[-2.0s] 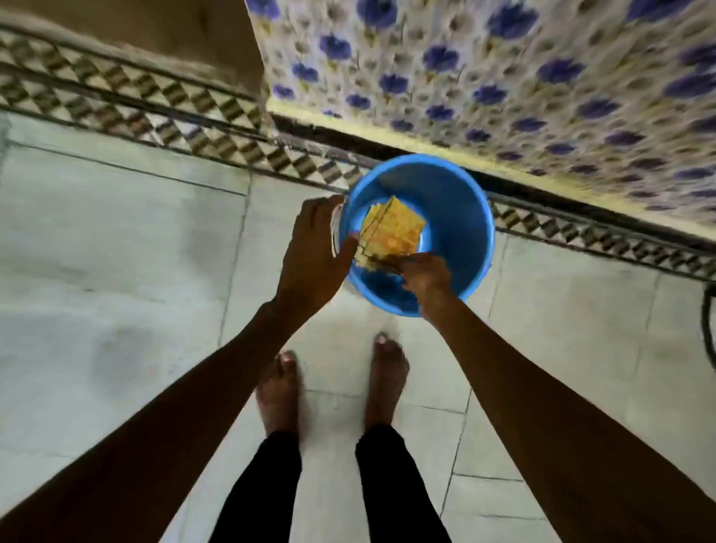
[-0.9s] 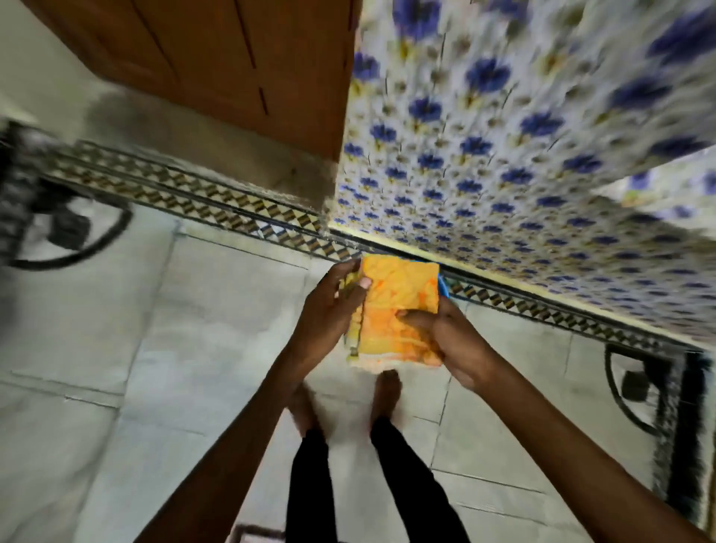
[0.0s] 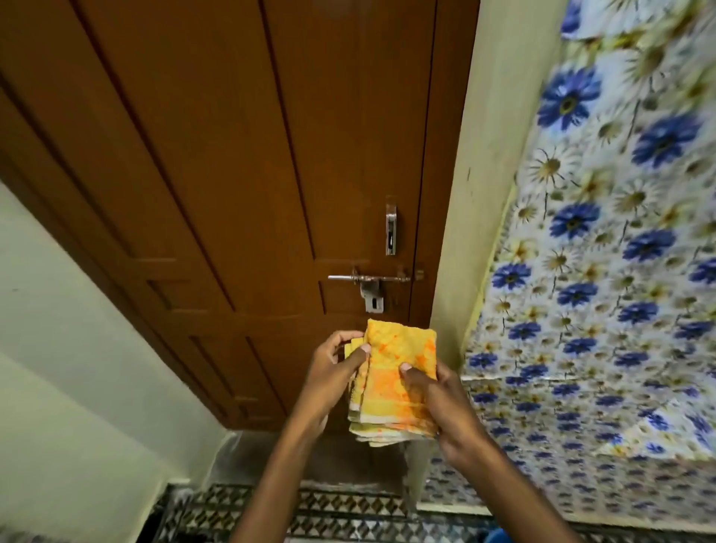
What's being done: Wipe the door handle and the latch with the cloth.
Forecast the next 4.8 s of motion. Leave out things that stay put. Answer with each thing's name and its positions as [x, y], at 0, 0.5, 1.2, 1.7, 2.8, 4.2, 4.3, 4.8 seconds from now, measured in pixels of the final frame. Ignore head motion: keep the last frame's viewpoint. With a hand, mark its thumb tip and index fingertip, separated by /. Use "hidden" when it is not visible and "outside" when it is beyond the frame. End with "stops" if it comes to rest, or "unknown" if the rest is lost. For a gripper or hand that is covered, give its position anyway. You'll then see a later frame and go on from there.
yellow-orange cloth: [393, 381] [402, 207] [395, 230] [386, 254] [400, 248] [399, 250] [408, 242] [403, 230]
left hand: [368, 344]/[368, 334] [348, 213]/[346, 175] [355, 215]/[351, 178] stops
right hand: [402, 364]/[403, 350] [398, 235]/[404, 192] [385, 253]/[399, 221] [371, 262]/[390, 249] [404, 238]/[408, 226] [404, 242]/[402, 240] [410, 242]/[413, 234] [381, 262]/[380, 240]

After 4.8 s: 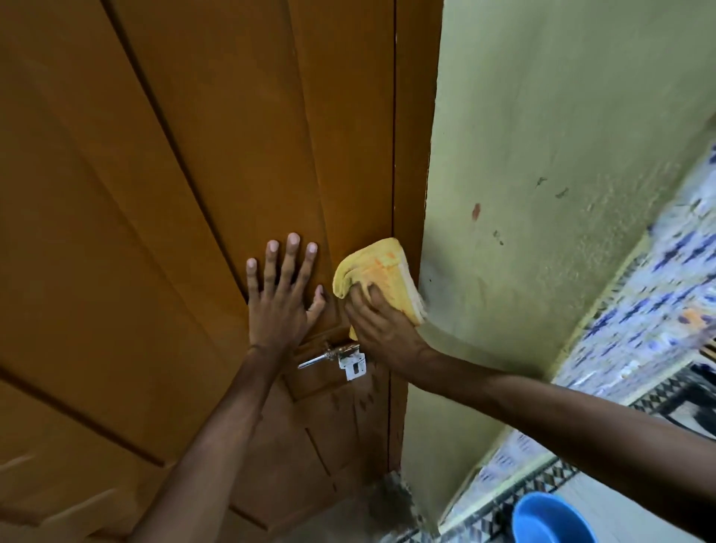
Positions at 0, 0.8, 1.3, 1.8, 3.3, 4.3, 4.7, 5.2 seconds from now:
yellow-orange cloth: [378, 280] [379, 330] [362, 330] [364, 325] [411, 345] [357, 356] stops
right hand: [367, 326]/[354, 300] [375, 353]/[365, 336] [372, 328]/[368, 320] [377, 321]/[373, 319] [413, 343]/[419, 331] [342, 381]/[337, 338] [339, 389]/[339, 339] [345, 387]/[336, 350]

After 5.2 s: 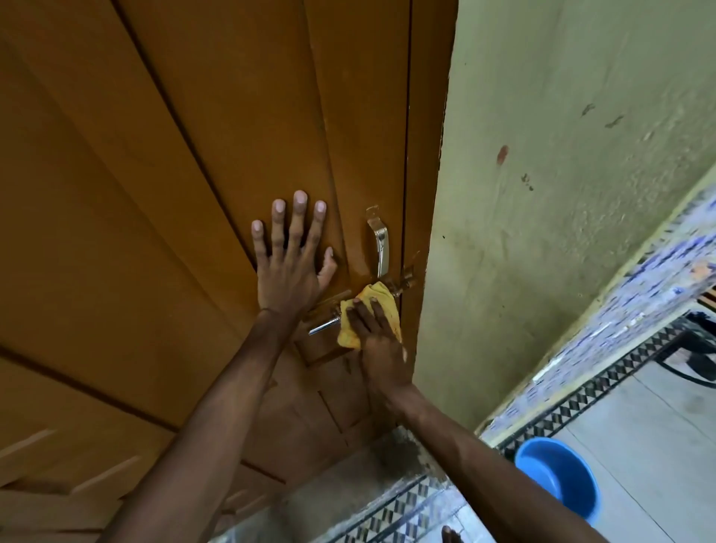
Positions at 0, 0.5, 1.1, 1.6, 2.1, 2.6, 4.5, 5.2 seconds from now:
yellow-orange cloth: [370, 315] [378, 307] [352, 363] [339, 331] [346, 328] [339, 330] [355, 331] [363, 328]
left hand: [327, 245]/[312, 201] [327, 244]/[312, 200] [300, 267]/[307, 227] [298, 267]/[306, 227] [298, 267]/[306, 226] [297, 270]/[306, 228] [308, 270]/[315, 233] [305, 269]/[313, 232]
right hand: [359, 350]/[348, 314] [359, 336]/[361, 288] [372, 364]/[353, 323] [313, 357]/[301, 335] [317, 355]/[310, 331] [299, 350]/[302, 329] [368, 323]/[356, 315] [379, 318]/[366, 319]

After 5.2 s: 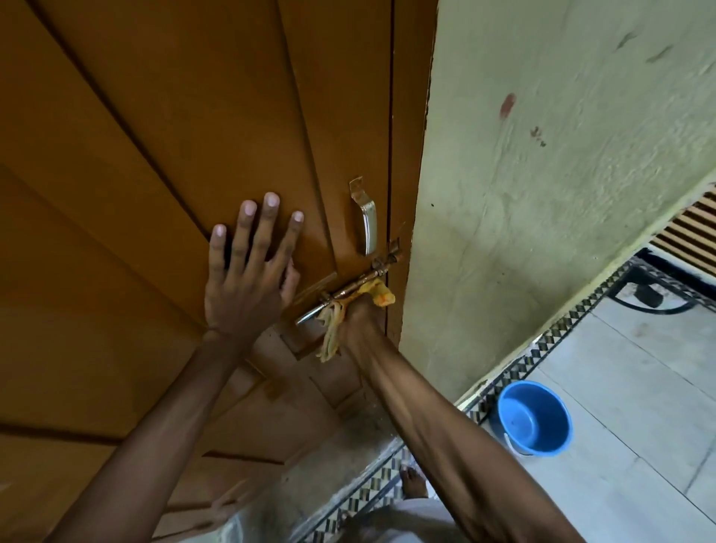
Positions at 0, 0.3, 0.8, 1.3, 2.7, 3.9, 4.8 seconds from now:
yellow-orange cloth: [351, 309] [380, 318] [424, 346] [387, 324] [369, 327] [407, 351] [383, 341]
metal sliding door latch with hasp: [349, 293] [347, 296] [348, 303] [362, 314] [363, 314] [365, 306] [363, 308]
left hand: [286, 256]/[292, 213] [288, 257]/[291, 211] [343, 339]/[339, 323] [364, 333]/[367, 343] [300, 321]/[299, 320] stops
right hand: [368, 296]/[353, 298] [400, 308]/[384, 305] [425, 332]/[419, 331] [379, 299]/[370, 310] [364, 297]/[359, 300] [418, 297]/[398, 320] [380, 308]/[375, 319]

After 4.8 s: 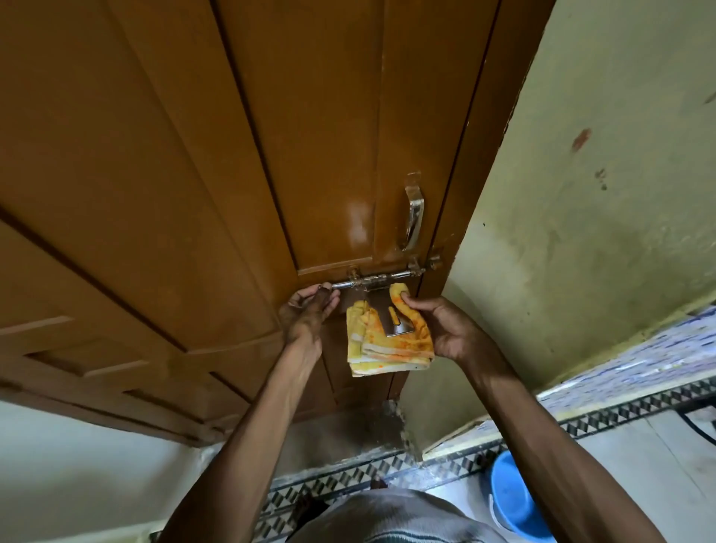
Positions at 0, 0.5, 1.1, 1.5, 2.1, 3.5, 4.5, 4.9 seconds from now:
yellow-orange cloth: [389, 336] [398, 348] [414, 384] [388, 280] [333, 291] [414, 230] [422, 241] [419, 261]
metal sliding door latch with hasp: [384, 299] [379, 300] [378, 300] [372, 297] stops
left hand: [330, 288]/[324, 288] [328, 289]/[323, 289] [327, 292]/[322, 288] [329, 293]/[323, 287] [310, 296]/[321, 288] [346, 215]/[339, 153] [317, 234]/[338, 159] [304, 227]/[337, 160]
right hand: [398, 305]/[390, 313] [391, 320]/[381, 328] [412, 354]/[406, 355] [379, 291]/[393, 261] [332, 321]/[333, 277] [412, 218]/[433, 214] [422, 234]/[421, 217] [424, 248]/[422, 220]

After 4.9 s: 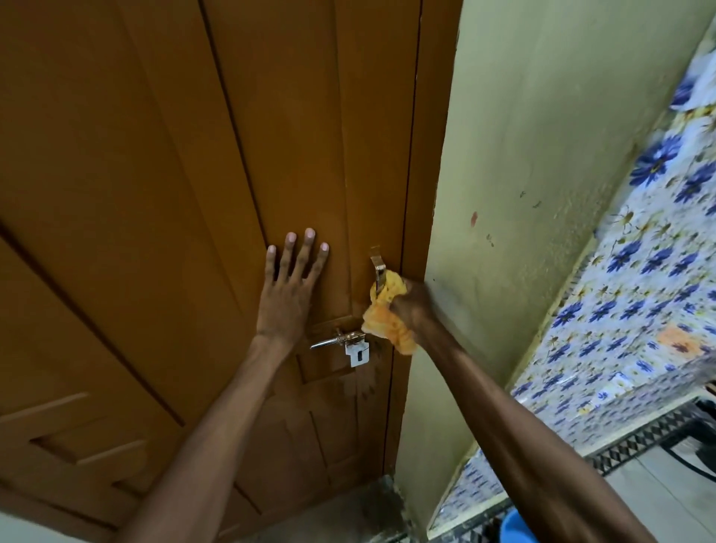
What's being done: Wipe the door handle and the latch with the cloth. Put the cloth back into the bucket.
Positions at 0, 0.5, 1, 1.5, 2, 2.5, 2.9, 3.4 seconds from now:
yellow-orange cloth: [388, 312] [403, 285] [400, 378] [551, 530] outside outside outside outside
left hand: [296, 294]/[320, 242] [300, 292]/[319, 242] [351, 323]/[339, 288] [531, 504]/[509, 472] [679, 519]/[663, 511] outside outside/[528, 539] outside
right hand: [390, 301]/[387, 281] [386, 322]/[375, 300] [404, 372]/[407, 337] [572, 503]/[537, 466] outside outside/[640, 531] outside outside

